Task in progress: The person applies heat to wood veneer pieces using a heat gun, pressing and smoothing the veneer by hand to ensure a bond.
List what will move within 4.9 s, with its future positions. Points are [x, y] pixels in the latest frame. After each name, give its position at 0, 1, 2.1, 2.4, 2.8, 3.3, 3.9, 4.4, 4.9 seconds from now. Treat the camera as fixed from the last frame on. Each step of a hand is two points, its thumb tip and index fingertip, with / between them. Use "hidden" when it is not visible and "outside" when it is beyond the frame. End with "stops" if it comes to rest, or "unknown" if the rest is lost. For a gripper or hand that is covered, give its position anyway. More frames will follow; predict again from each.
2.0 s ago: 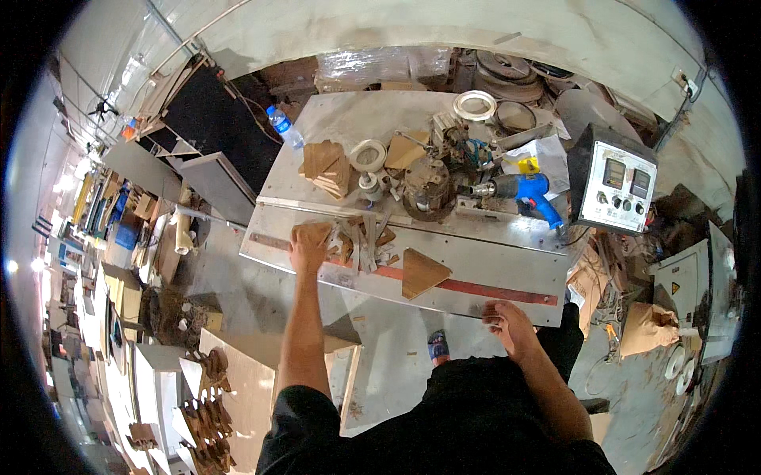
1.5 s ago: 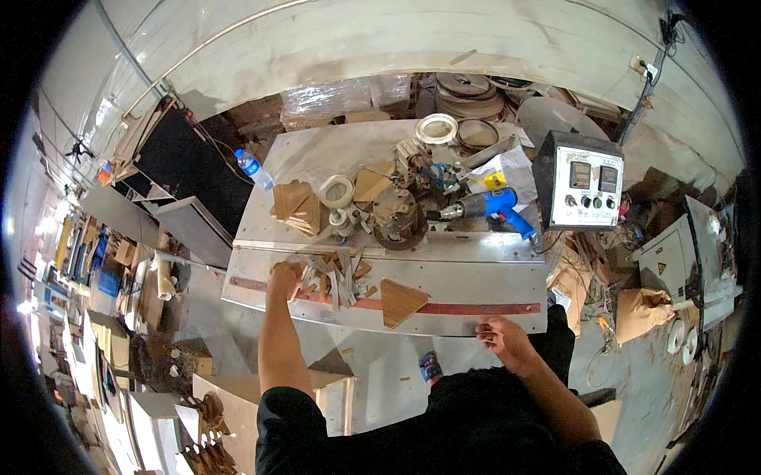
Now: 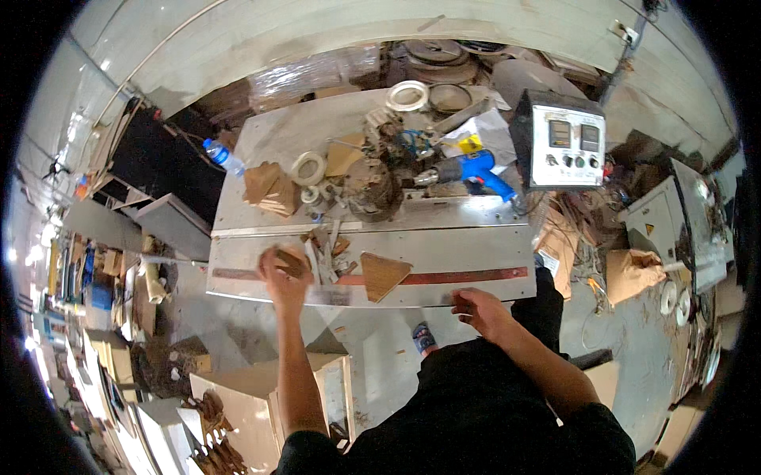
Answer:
triangular wood-grain board: [290, 261] [455, 263] [461, 265] [347, 260] [265, 267] stops
blue heat gun: [468, 169] [468, 169] [500, 163] [524, 188] [566, 196] [599, 213] [591, 221] [551, 225] [532, 232]
thin veneer edge strip: hidden hidden hidden hidden hidden hidden [273, 257] [476, 260] [477, 253]
left hand: [309, 269]/[281, 248] [450, 285]/[453, 247] [465, 292]/[471, 258] [362, 269]/[348, 249] [279, 267]/[257, 257] [312, 276]/[302, 275] [286, 275]/[282, 275] [458, 267]/[460, 266] [459, 257]/[460, 253]
right hand: [465, 291]/[456, 295] [507, 270]/[505, 265] [521, 193]/[525, 177] [542, 205]/[548, 186] [576, 214]/[588, 206] [604, 232]/[615, 232] [596, 242]/[607, 235] [564, 245]/[576, 232] [546, 247]/[561, 231]

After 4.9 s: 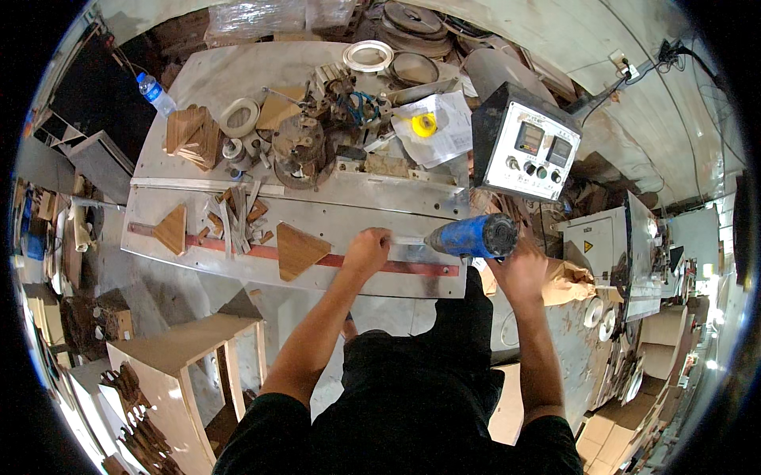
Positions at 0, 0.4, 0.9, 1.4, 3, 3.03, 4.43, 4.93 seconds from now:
blue heat gun: [476, 236] [482, 233] [453, 228] [449, 227] [438, 221] [435, 221] [472, 229] [446, 223]
thin veneer edge strip: [408, 240] [409, 239] [399, 239] [396, 240] [382, 246] stops
left hand: [387, 241]/[389, 236] [383, 241]/[385, 230] [382, 239]/[384, 228] [383, 239]/[385, 227] [373, 266]/[374, 259] stops
right hand: [486, 253]/[507, 239] [491, 252]/[509, 238] [471, 245]/[485, 231] [467, 245]/[481, 230] [459, 241]/[474, 228] [457, 241]/[472, 228] [488, 246]/[506, 230] [465, 242]/[482, 228]

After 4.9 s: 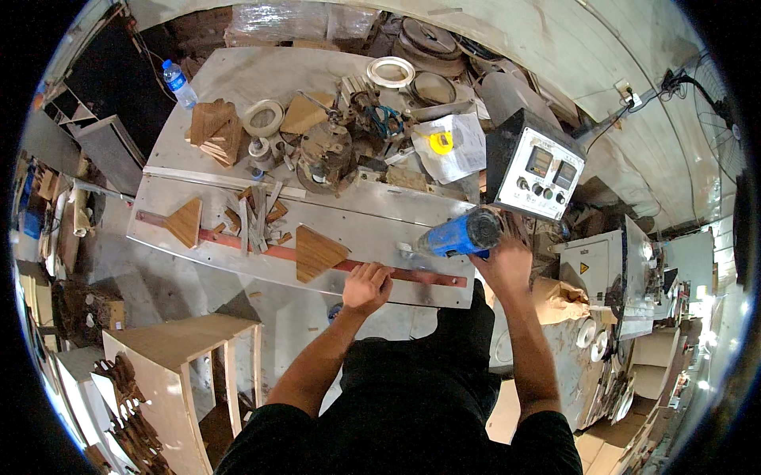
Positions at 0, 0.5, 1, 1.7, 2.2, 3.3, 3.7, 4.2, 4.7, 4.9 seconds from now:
triangular wood-grain board: [317, 253] [317, 253] [317, 253] [316, 255] [320, 256] [426, 244] [435, 228] [437, 242] stops
blue heat gun: [461, 234] [469, 236] [470, 239] [494, 242] [441, 174] [429, 164] stops
left hand: [388, 278]/[390, 270] [390, 275]/[390, 265] [390, 274]/[380, 247] [363, 269]/[353, 241] [346, 265]/[338, 241] [424, 278]/[435, 255] [400, 244]/[395, 230] [398, 243]/[402, 231] [395, 244]/[401, 232] [401, 245]/[408, 233]
right hand: [475, 254]/[491, 242] [480, 257]/[497, 239] [481, 258]/[499, 249] [499, 258]/[520, 252] [446, 201]/[455, 201] [429, 274]/[428, 254] [452, 255]/[465, 234] [461, 258]/[466, 245] stops

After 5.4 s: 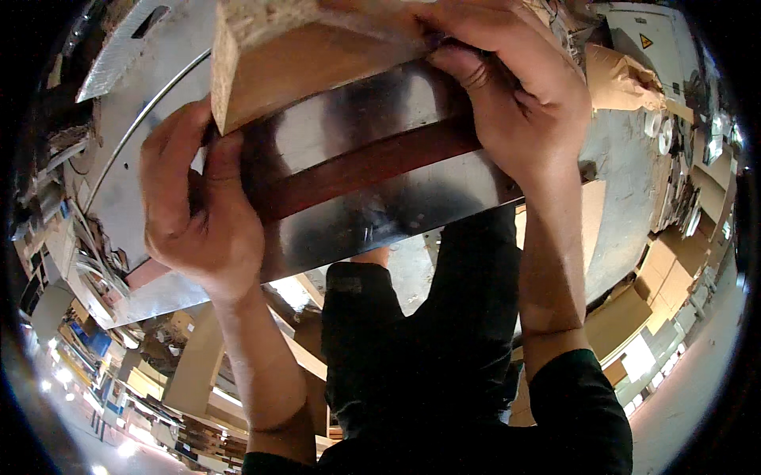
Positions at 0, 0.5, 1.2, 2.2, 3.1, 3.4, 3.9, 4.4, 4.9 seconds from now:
triangular wood-grain board: [309, 59] [332, 59] [327, 81] [343, 370] outside outside hidden outside outside
left hand: [229, 130]/[203, 101] [242, 131]/[226, 101] [241, 137]/[229, 113] [184, 317]/[155, 351] outside unknown
right hand: [431, 45]/[422, 5] [450, 53]/[432, 21] [448, 58]/[428, 30] [464, 292]/[461, 343] unknown

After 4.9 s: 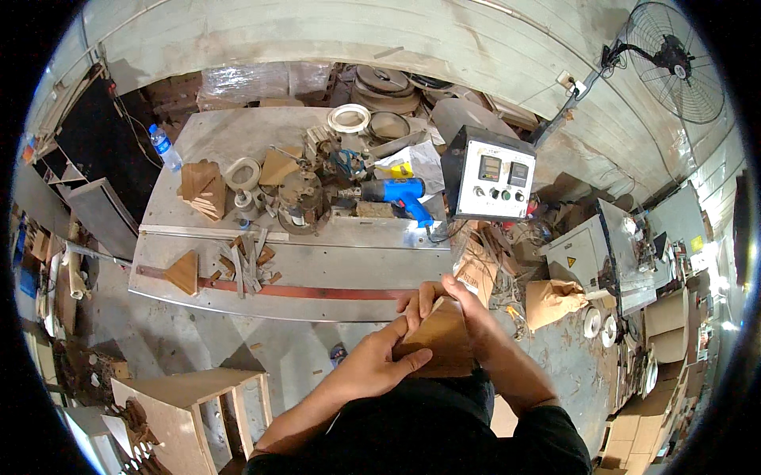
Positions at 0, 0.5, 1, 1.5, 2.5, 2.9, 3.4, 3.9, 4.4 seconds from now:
triangular wood-grain board: [440, 342] [442, 347] [442, 344] [434, 342] [399, 334] [409, 338] [438, 355] [431, 359] [398, 333]
left hand: [430, 354]/[425, 325] [444, 357]/[429, 335] [440, 353]/[429, 329] [443, 345]/[420, 324] [402, 323]/[395, 310] [411, 319]/[404, 301] [442, 345]/[424, 325] [440, 355]/[423, 331] [400, 318]/[398, 298]
right hand: [450, 271]/[426, 317] [417, 284]/[416, 316] [413, 275]/[415, 317] [425, 223]/[380, 246] [427, 270]/[377, 294] [429, 275]/[386, 290] [432, 253]/[378, 259] [408, 258]/[357, 272] [439, 277]/[384, 276]

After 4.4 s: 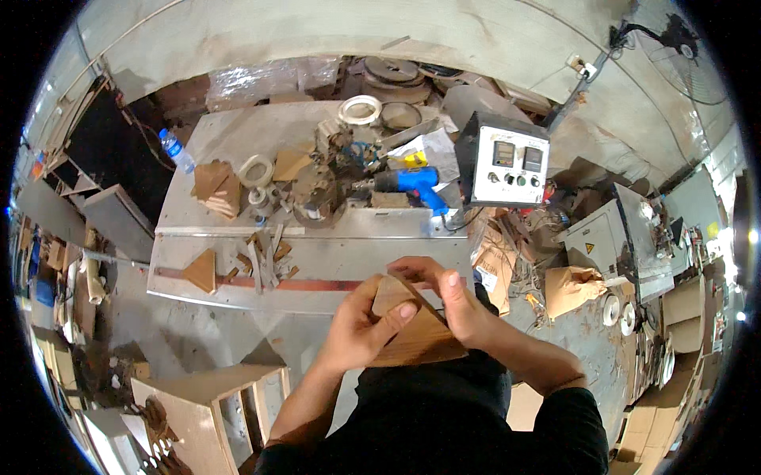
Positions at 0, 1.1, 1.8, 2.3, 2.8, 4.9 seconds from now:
triangular wood-grain board: [413, 325] [289, 376] [291, 390] [295, 385] [313, 345] [323, 346]
thin veneer edge strip: [421, 299] [308, 378] [309, 392] [313, 388] [331, 352] [341, 351]
thin veneer edge strip: hidden hidden hidden [298, 238] [402, 265] [400, 258]
left hand: [415, 310]/[413, 290] [257, 368]/[267, 364] [257, 386]/[267, 380] [263, 379]/[273, 373] [284, 332]/[298, 325] [296, 330]/[309, 331]
right hand: [453, 268]/[399, 268] [279, 297]/[271, 291] [260, 290]/[260, 288] [309, 245]/[308, 238] [425, 255]/[423, 263] [419, 201]/[436, 195]

